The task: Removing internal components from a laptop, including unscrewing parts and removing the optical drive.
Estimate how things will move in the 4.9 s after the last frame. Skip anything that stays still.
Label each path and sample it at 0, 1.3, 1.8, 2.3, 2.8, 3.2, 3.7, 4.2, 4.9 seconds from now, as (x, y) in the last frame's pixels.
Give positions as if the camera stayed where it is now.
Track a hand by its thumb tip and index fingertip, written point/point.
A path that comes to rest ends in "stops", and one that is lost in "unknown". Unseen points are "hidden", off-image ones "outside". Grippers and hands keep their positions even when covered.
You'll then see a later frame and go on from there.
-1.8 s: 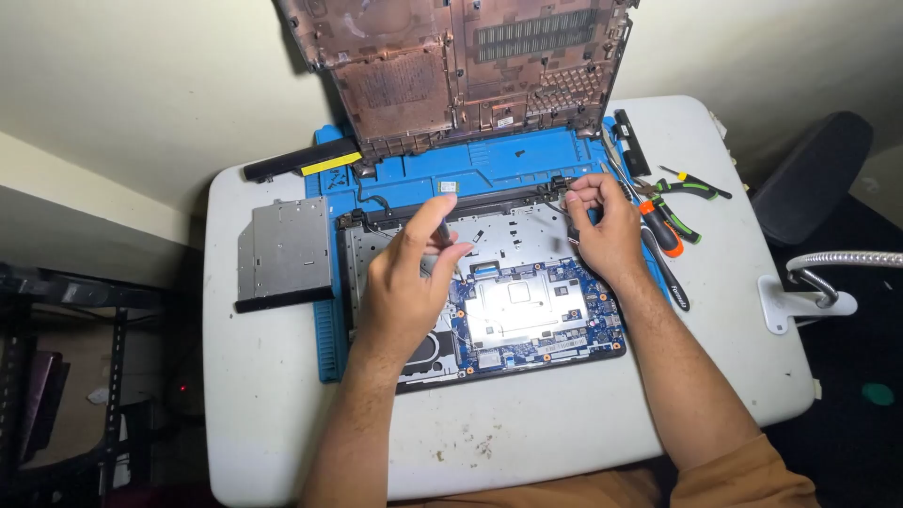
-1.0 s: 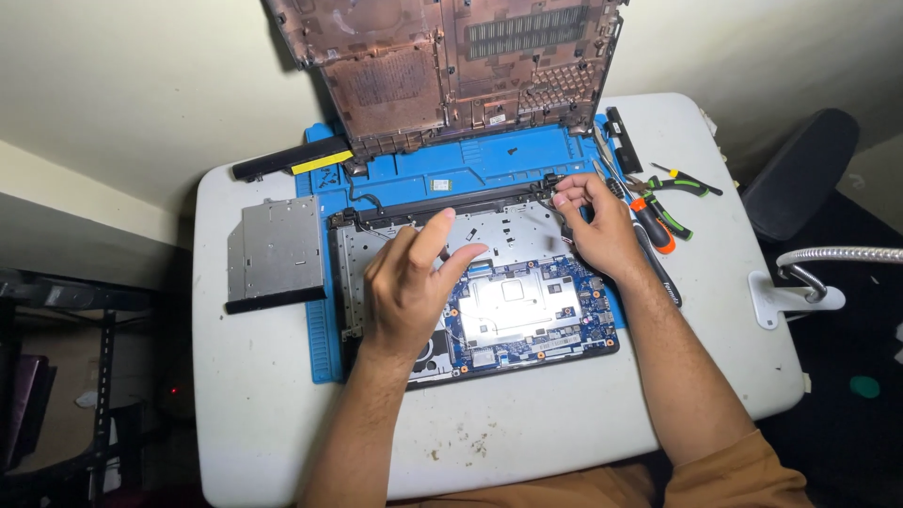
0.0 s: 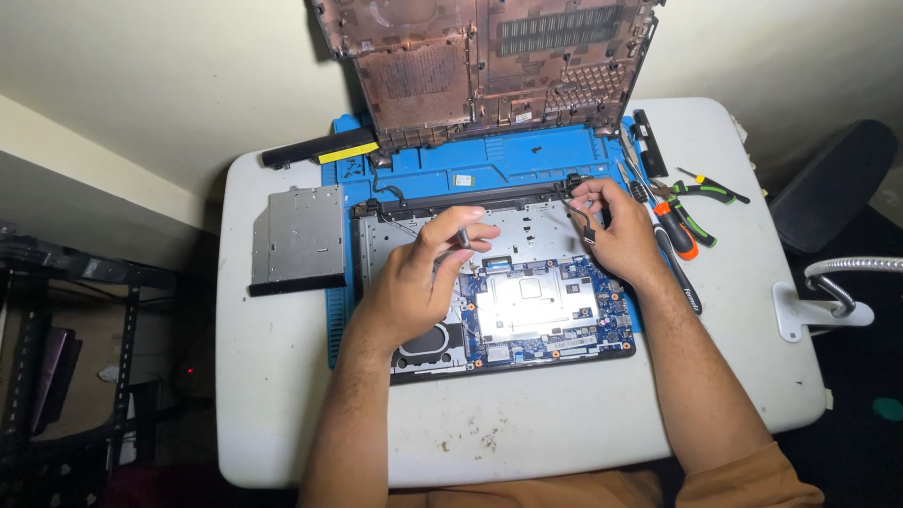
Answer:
black precision screwdriver with blue cap: (466, 241) (399, 224) (415, 226) (449, 239) (501, 236) (537, 228) (541, 227) (555, 229) (576, 231)
left hand: (467, 256)/(478, 211) (407, 206)/(330, 173) (417, 205)/(336, 179) (472, 234)/(402, 193) (511, 239)/(471, 193) (547, 233)/(538, 187) (551, 233)/(547, 186) (591, 232)/(618, 205) (600, 224)/(601, 183)
right hand: (572, 207)/(578, 196) (497, 287)/(498, 248) (519, 249)/(523, 248) (508, 258)/(514, 258) (593, 186)/(591, 182) (590, 188)/(590, 185) (586, 190)/(585, 189) (588, 196)/(571, 192) (570, 221)/(572, 217)

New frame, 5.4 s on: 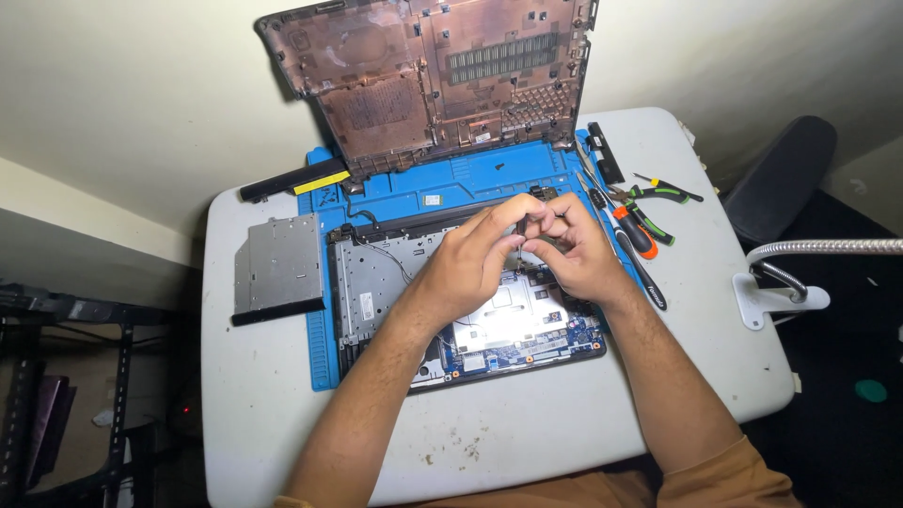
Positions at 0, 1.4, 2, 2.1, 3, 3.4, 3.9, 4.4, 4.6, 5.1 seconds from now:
black precision screwdriver with blue cap: (521, 231) (529, 234) (524, 238) (522, 239) (529, 232) (451, 232) (413, 235) (425, 241) (427, 244) (476, 254)
left hand: (522, 234)/(540, 203) (550, 240)/(549, 188) (547, 246)/(545, 201) (561, 255)/(548, 191) (535, 244)/(545, 194) (463, 221)/(406, 182) (401, 219)/(339, 203) (438, 227)/(376, 206) (441, 228)/(380, 208) (478, 247)/(435, 205)
right hand: (528, 239)/(546, 228) (541, 231)/(536, 242) (549, 234)/(539, 245) (550, 235)/(542, 244) (549, 233)/(541, 241) (538, 235)/(515, 235) (496, 259)/(499, 248) (481, 265)/(482, 266) (478, 267)/(479, 264) (533, 218)/(528, 218)

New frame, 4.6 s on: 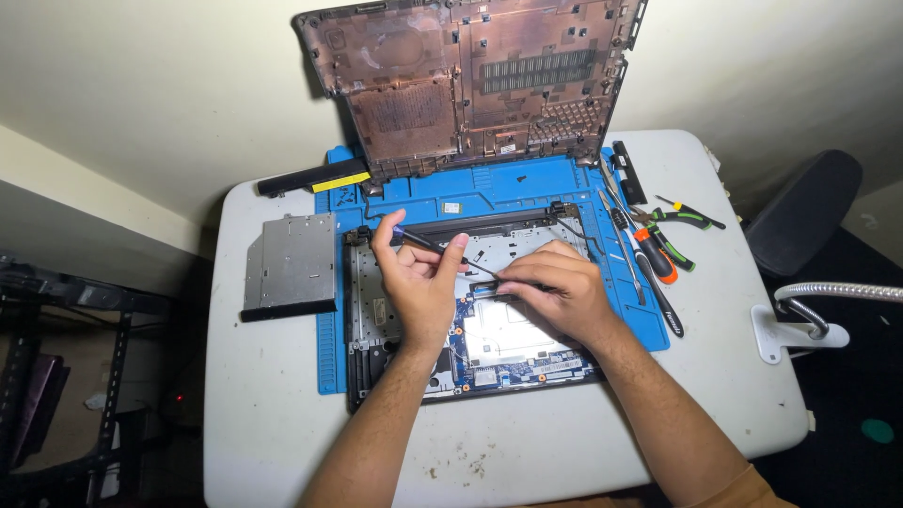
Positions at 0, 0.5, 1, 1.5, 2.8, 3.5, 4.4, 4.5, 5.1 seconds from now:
black precision screwdriver with blue cap: (446, 254) (496, 269) (549, 294) hidden hidden hidden hidden hidden hidden
left hand: (461, 239)/(400, 214) (498, 262)/(458, 216) (555, 302)/(552, 256) (602, 317)/(653, 321) (594, 315)/(634, 296) (604, 318)/(648, 304) (623, 325)/(650, 302) (618, 326)/(648, 305) (617, 312)/(644, 289)
right hand: (497, 282)/(499, 279) (555, 235)/(549, 235) (553, 243)/(547, 241) (546, 244)/(541, 243) (600, 346)/(575, 293) (578, 346)/(604, 334) (588, 329)/(615, 321) (583, 332)/(611, 334) (596, 334)/(592, 300)

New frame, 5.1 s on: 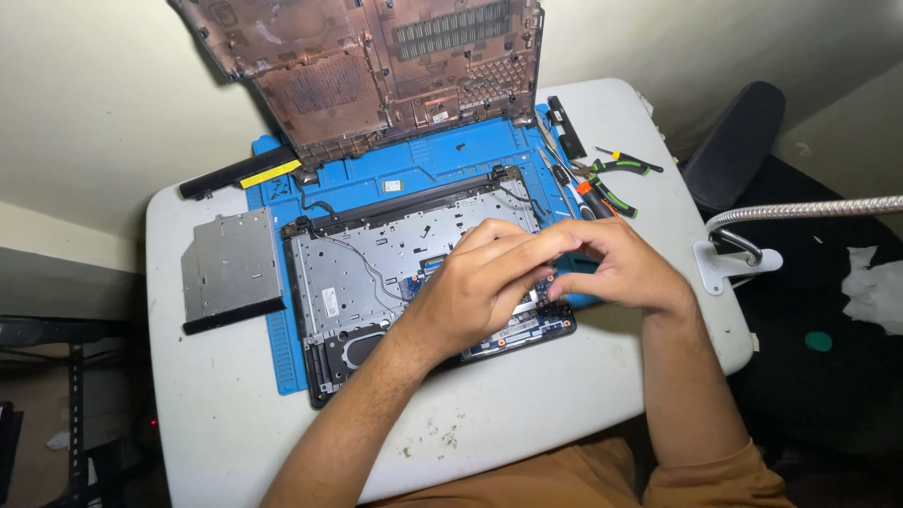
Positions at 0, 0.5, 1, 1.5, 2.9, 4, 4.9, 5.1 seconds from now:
left hand: (553, 267)/(575, 240) (543, 274)/(576, 259) (564, 281)/(574, 248) (567, 277)/(583, 254) (570, 291)/(578, 233) (562, 287)/(577, 264) (535, 269)/(570, 236) (545, 269)/(572, 244)
right hand: (542, 292)/(534, 259) (545, 282)/(553, 293) (549, 271)/(543, 288) (523, 239)/(513, 237) (533, 243)/(527, 243) (522, 283)/(519, 244) stops

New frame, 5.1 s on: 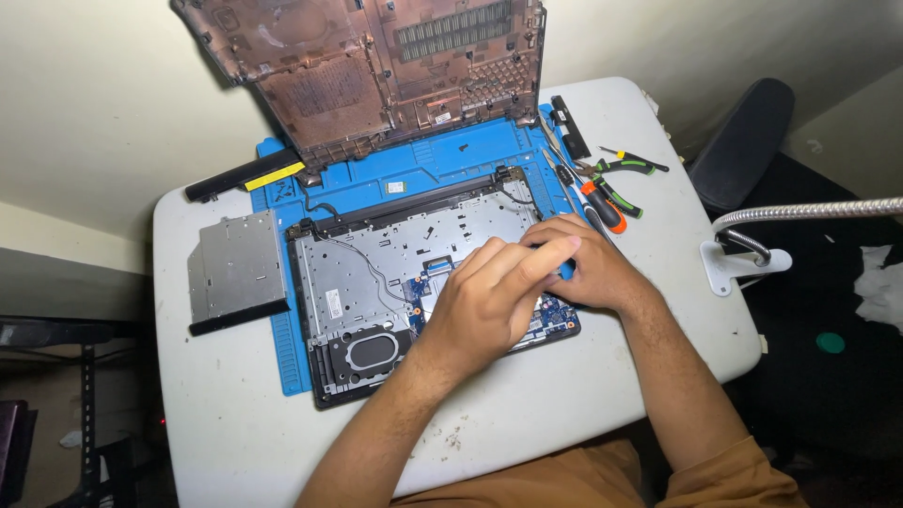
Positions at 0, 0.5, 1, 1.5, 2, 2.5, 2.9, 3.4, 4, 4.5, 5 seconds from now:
black precision screwdriver with blue cap: hidden hidden (448, 252) (329, 244) (330, 241) (349, 244) (345, 246) (387, 249) (397, 245) hidden hidden
left hand: (547, 271)/(574, 246) (537, 268)/(555, 224) (443, 243)/(396, 198) (288, 234)/(242, 228) (300, 234)/(255, 228) (332, 238)/(283, 226) (316, 238)/(266, 222) (381, 246)/(358, 213) (400, 248)/(389, 216) (449, 252)/(463, 219) (447, 246)/(461, 219)
right hand: (526, 279)/(522, 246) (528, 277)/(528, 246) (522, 278)/(520, 248) (441, 258)/(438, 230) (426, 234)/(425, 231) (417, 251)/(416, 244) (433, 239)/(434, 235) (465, 244)/(457, 244) (466, 239)/(459, 236) (454, 268)/(460, 250) (454, 253)/(468, 261)

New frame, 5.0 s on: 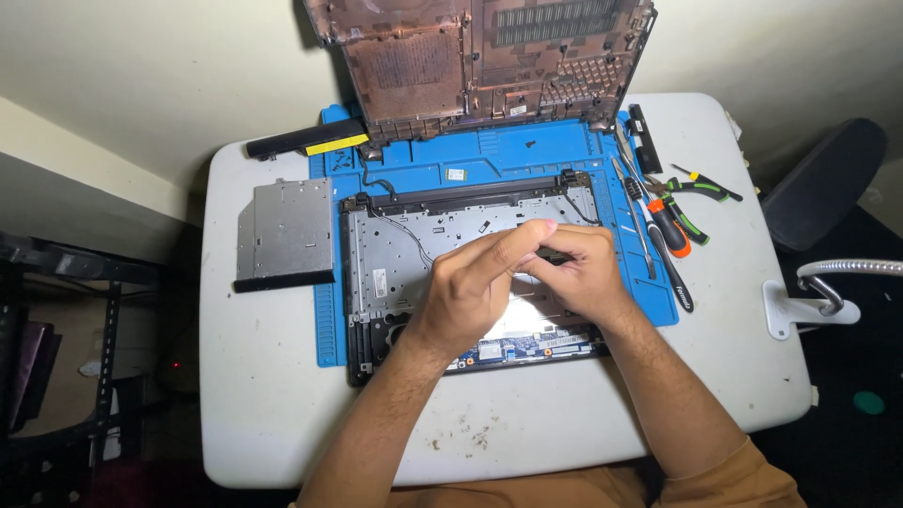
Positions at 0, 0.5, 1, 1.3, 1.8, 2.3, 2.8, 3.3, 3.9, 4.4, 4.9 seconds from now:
black precision screwdriver with blue cap: hidden hidden (511, 251) (518, 249) (529, 245) (523, 250) (516, 255) (515, 260) (473, 244) (453, 246) (463, 250)
left hand: (523, 247)/(548, 223) (536, 242)/(553, 207) (553, 249)/(538, 199) (544, 255)/(544, 203) (542, 245)/(551, 204) (533, 245)/(548, 206) (547, 260)/(549, 213) (551, 259)/(551, 214) (487, 242)/(452, 198) (454, 241)/(417, 204) (475, 254)/(448, 218)
right hand: (517, 253)/(530, 264) (548, 235)/(538, 230) (519, 245)/(518, 221) (521, 249)/(547, 217) (509, 257)/(552, 202) (519, 250)/(525, 209) (520, 255)/(538, 217) (519, 257)/(541, 214) (551, 224)/(544, 204) (503, 280)/(507, 272) (510, 282)/(518, 267)

